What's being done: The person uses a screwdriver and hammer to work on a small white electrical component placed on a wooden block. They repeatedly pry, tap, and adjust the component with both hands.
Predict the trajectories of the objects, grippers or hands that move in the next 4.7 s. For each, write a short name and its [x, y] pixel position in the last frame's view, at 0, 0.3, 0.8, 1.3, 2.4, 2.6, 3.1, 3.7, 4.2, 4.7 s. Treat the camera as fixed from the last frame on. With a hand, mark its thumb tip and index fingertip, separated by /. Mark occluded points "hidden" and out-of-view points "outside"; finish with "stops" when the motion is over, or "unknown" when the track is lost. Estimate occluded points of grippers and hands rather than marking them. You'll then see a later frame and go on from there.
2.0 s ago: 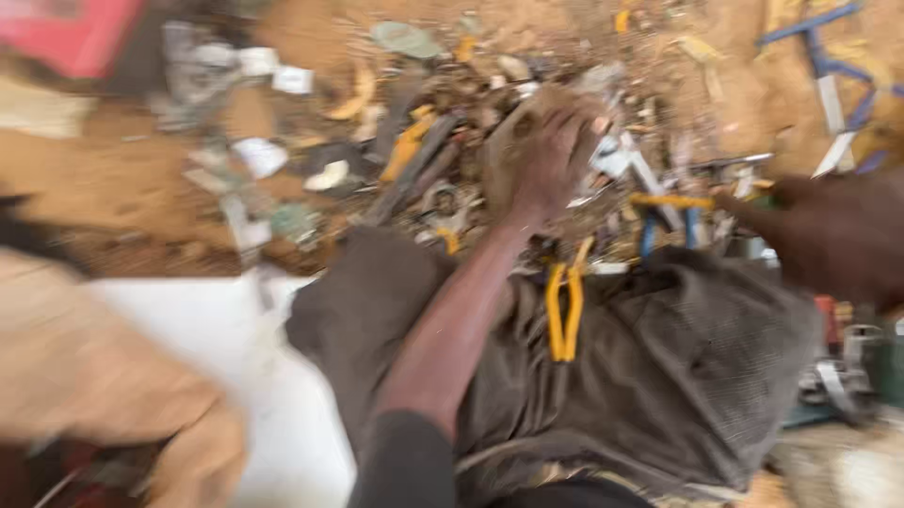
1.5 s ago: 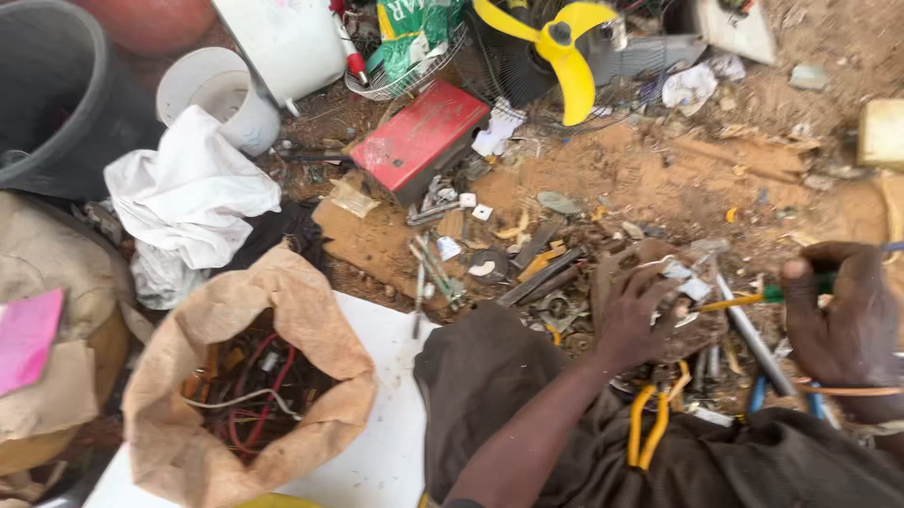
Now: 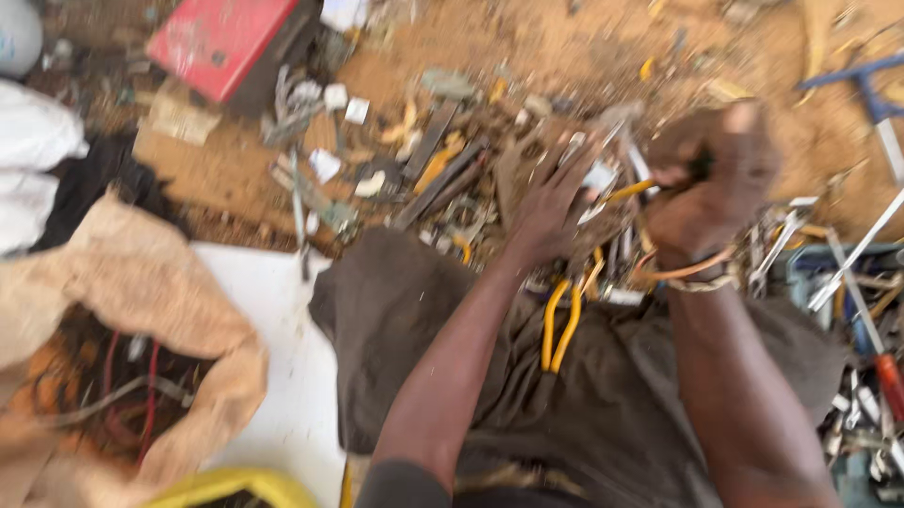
green-handled screwdriver with yellow shaft: [664, 179] [607, 280] [648, 299] [636, 314] [717, 255] [732, 217] [683, 175] [680, 195] [672, 192] [656, 196]
left hand: [596, 192]/[594, 150] [595, 250]/[605, 222] [338, 371]/[340, 371] [343, 356]/[342, 363] [449, 286]/[447, 278] [602, 206]/[611, 192] [624, 216]/[637, 200] [623, 223]/[635, 205] [621, 225]/[632, 207] [617, 228]/[622, 212]
right hand: [735, 130]/[709, 173] [539, 293]/[544, 279] [574, 308]/[581, 301] [567, 314]/[575, 310] [821, 233]/[759, 230] [887, 195]/[796, 203] [817, 162]/[733, 183] [809, 183]/[727, 202] [818, 169]/[731, 193] [760, 169]/[695, 201]

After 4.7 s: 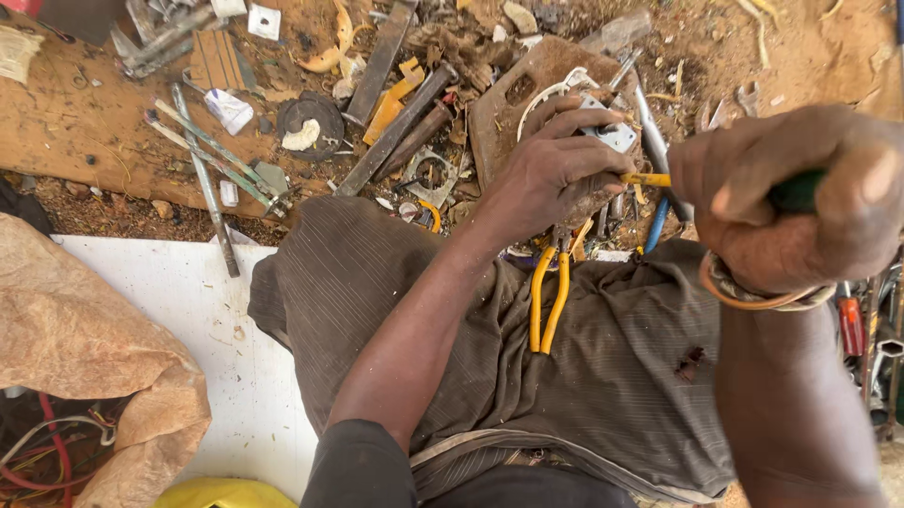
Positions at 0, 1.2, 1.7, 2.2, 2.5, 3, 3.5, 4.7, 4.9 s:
green-handled screwdriver with yellow shaft: [706, 183] [719, 162] [721, 164] [731, 176] [741, 143] [744, 149] [735, 149] [735, 149] [742, 147]
left hand: [620, 192]/[627, 172] [634, 193]/[641, 168] [630, 191]/[638, 169] [631, 189]/[639, 170] [633, 184]/[643, 158] [637, 177]/[651, 155] [636, 181]/[644, 160] [641, 182]/[651, 159] [640, 180]/[649, 154]
right hand: [877, 169]/[755, 192] [890, 142]/[778, 180] outside/[783, 176] outside/[814, 175] [776, 141]/[797, 134] [789, 191]/[821, 172] [762, 166]/[789, 136] [742, 188]/[763, 174] [764, 172]/[794, 121]

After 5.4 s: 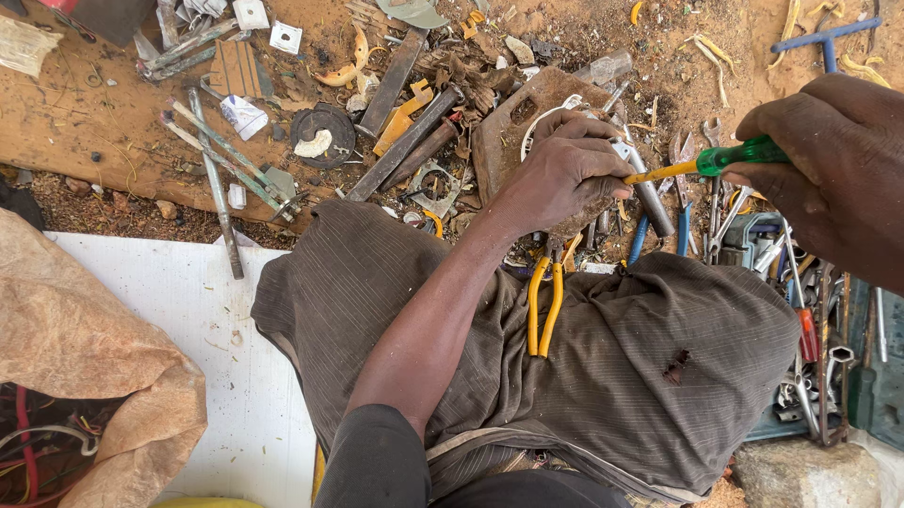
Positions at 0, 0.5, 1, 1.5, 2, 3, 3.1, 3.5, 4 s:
green-handled screwdriver with yellow shaft: [712, 162] [710, 163] [706, 166] [707, 173] [699, 171] [734, 159] [726, 157] [732, 154] [714, 153]
right hand: [732, 193]/[743, 143] [737, 192]/[742, 140] [717, 183]/[729, 158] [738, 181]/[733, 170] [728, 187]/[733, 158] [739, 162]/[779, 141] [736, 169]/[773, 144] [747, 161]/[768, 151] [747, 172]/[751, 146]

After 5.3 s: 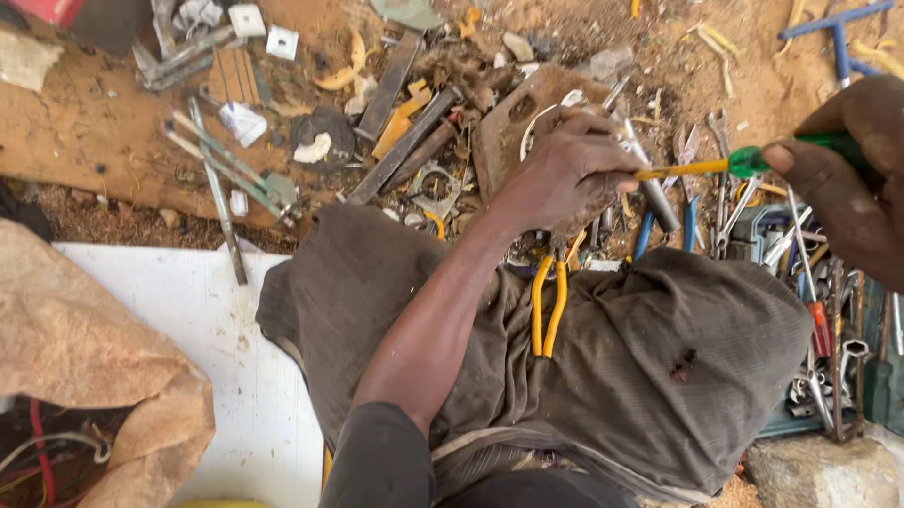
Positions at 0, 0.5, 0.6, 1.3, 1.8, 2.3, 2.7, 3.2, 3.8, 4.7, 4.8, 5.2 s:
green-handled screwdriver with yellow shaft: [744, 162] [733, 158] [730, 156] [730, 158] [719, 153] [724, 161] [733, 161] [733, 159] [729, 158] [712, 176] [723, 162] [740, 150]
left hand: [630, 188]/[643, 173] [625, 191]/[637, 168] [623, 189]/[635, 168] [623, 191]/[630, 174] [624, 198]/[623, 177] [625, 200]/[622, 178] [631, 197]/[641, 176] [634, 197]/[643, 174] [633, 196]/[640, 172] [629, 206]/[639, 181] [629, 201]/[638, 178] [630, 200]/[633, 175]
right hand: [767, 151]/[803, 144] [751, 148]/[792, 153] [749, 136]/[795, 144] [753, 176]/[779, 135] [748, 170]/[745, 115] [743, 179]/[779, 151] [747, 172]/[777, 142] [740, 177]/[786, 164] [746, 180]/[775, 143] [885, 126]/[773, 179] [866, 132]/[785, 156] outside/[820, 177]

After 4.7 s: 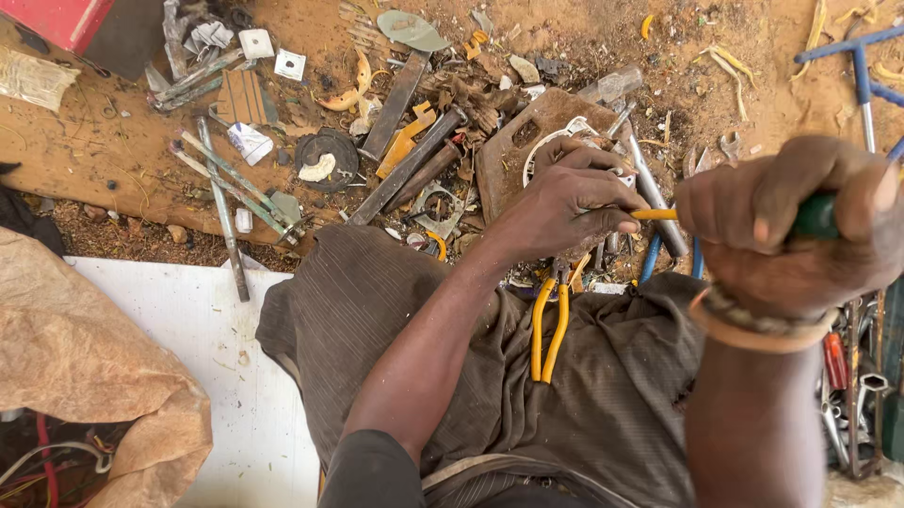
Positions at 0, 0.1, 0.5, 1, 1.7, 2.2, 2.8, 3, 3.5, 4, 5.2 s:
green-handled screwdriver with yellow shaft: [713, 214] [726, 199] [746, 185] [737, 196] [731, 191] [745, 173] [738, 181] [702, 177] [755, 207] [733, 194] [750, 172]
small white motor component with metal bracket: [586, 159] [586, 158] [585, 157] [585, 158] [587, 159] [590, 157] [586, 157] [590, 159] [557, 159] [554, 151] [561, 156]
left hand: [634, 232]/[644, 207] [634, 227]/[644, 203] [635, 225]/[638, 199] [636, 225]/[644, 201] [634, 230]/[631, 204] [636, 219]/[642, 194] [640, 222]/[624, 201] [611, 227]/[603, 194] [565, 195]/[558, 189] [563, 185]/[539, 171] [556, 184]/[550, 182]
right hand: [895, 174]/[777, 221] [876, 178]/[792, 196] outside/[830, 217] outside/[810, 223] [771, 209]/[783, 160] [782, 178]/[807, 127] [678, 183]/[710, 133] [663, 193]/[670, 181] [707, 209]/[719, 200] [683, 211]/[698, 198] [702, 186]/[713, 174]

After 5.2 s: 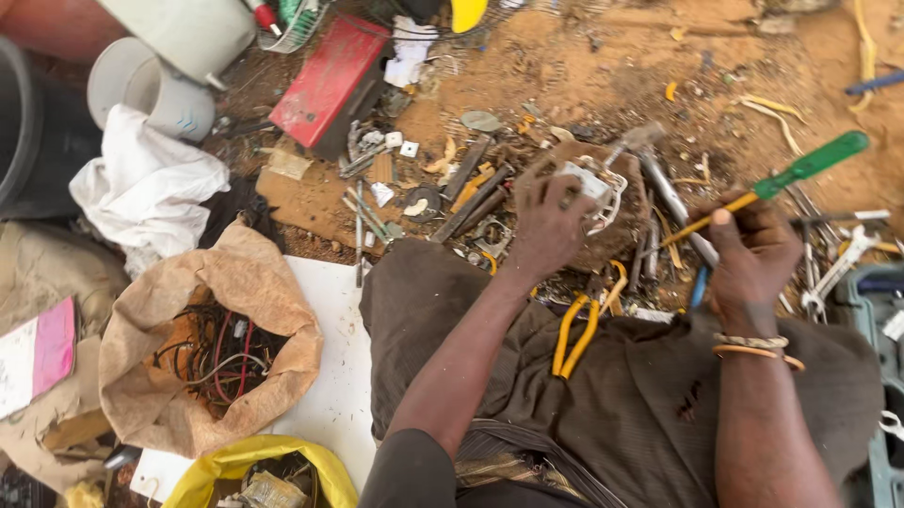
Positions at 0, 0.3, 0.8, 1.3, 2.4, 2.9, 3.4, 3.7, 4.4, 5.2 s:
green-handled screwdriver with yellow shaft: [766, 189] [740, 170] [725, 218] [718, 242] [760, 188] [752, 193] [743, 195] [734, 199] stops
left hand: [589, 216]/[583, 214] [592, 216]/[582, 212] [586, 206]/[598, 202] [623, 216]/[615, 206] [622, 215]/[609, 210] [632, 222]/[610, 207] [615, 225]/[609, 219] [619, 235]/[597, 223] stops
right hand: [719, 206]/[726, 194] [725, 180]/[720, 172] [726, 182]/[725, 179] [720, 202]/[720, 202] [744, 195]/[743, 194] [737, 204]/[734, 202] [730, 204]/[726, 203] [719, 206]/[715, 207] [716, 206]/[710, 206] [711, 205]/[704, 206]

